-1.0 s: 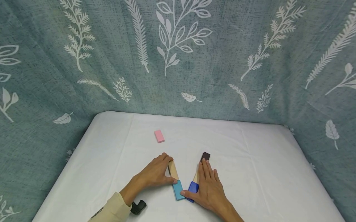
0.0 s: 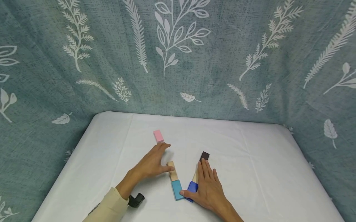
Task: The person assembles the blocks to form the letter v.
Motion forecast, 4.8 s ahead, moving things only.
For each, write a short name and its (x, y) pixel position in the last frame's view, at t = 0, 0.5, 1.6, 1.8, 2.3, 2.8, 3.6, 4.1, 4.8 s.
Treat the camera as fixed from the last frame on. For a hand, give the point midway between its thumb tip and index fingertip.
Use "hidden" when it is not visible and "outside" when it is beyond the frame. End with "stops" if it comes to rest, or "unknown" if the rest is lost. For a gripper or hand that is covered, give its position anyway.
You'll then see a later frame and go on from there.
left hand: (176, 155) (174, 149) (165, 137) (165, 137) stops

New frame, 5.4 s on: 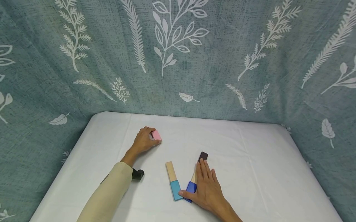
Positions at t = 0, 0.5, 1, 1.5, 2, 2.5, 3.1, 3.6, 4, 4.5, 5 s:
pink rectangular block: (156, 136) (156, 135) (156, 135) (157, 137) (159, 140) (162, 144) (166, 150) (166, 153) stops
left hand: (163, 135) (163, 135) (163, 135) (163, 135) (165, 138) (168, 142) (173, 148) (173, 152) stops

